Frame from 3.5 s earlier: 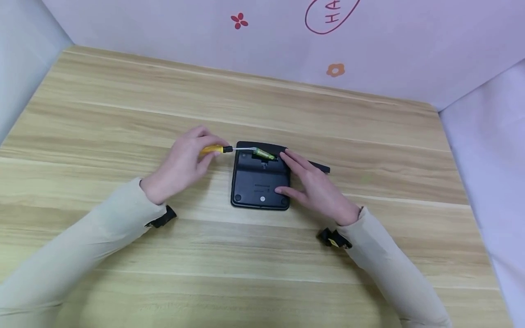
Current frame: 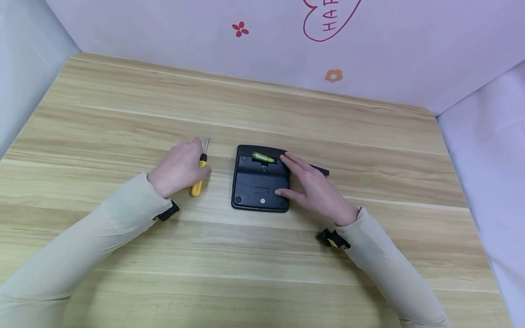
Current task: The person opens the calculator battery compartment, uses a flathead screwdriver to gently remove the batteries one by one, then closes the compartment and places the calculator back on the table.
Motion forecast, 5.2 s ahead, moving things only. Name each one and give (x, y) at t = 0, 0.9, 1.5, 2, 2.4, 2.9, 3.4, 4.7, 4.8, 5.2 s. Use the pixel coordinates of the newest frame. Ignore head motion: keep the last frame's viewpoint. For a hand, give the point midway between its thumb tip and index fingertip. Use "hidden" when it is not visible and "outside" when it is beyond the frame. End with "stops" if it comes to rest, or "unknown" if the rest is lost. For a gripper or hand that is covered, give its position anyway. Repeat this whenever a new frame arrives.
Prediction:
green battery: (263, 158) (263, 158) (263, 158) (263, 158) (263, 158) (263, 158) (260, 158) (270, 154) (273, 154) (288, 159)
left hand: (208, 164) (246, 164) (256, 168) stops

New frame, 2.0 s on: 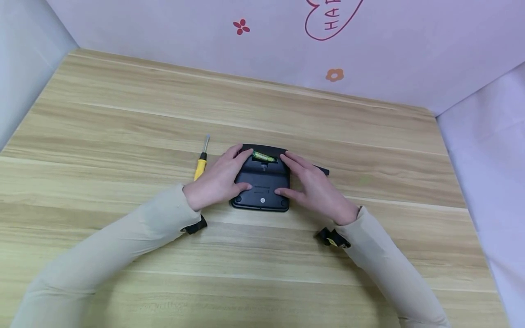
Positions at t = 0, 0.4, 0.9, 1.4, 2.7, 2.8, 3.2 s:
green battery: (263, 157) (263, 157) (263, 157) (261, 157) (271, 153) (274, 153) (289, 159)
right hand: (283, 173) (279, 165) (268, 157) (263, 157) (273, 155) (275, 155) (288, 160)

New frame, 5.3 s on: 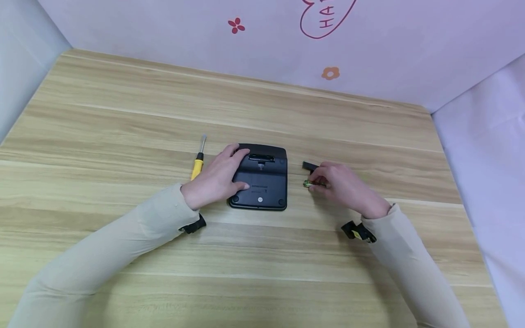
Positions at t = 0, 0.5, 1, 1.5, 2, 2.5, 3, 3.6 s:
right hand: (315, 186) (315, 184) (317, 171) (316, 169) (317, 170) (317, 170) (316, 168) (310, 163)

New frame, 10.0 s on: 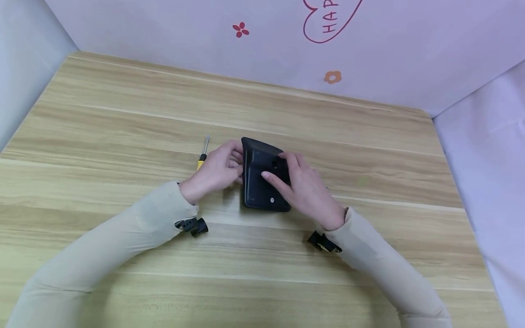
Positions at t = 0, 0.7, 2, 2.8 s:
black calculator: (264, 176) (265, 170) (269, 160) (263, 165)
left hand: (251, 161) (268, 161) (271, 154) (268, 159)
right hand: (277, 164) (279, 158) (286, 150) (290, 143)

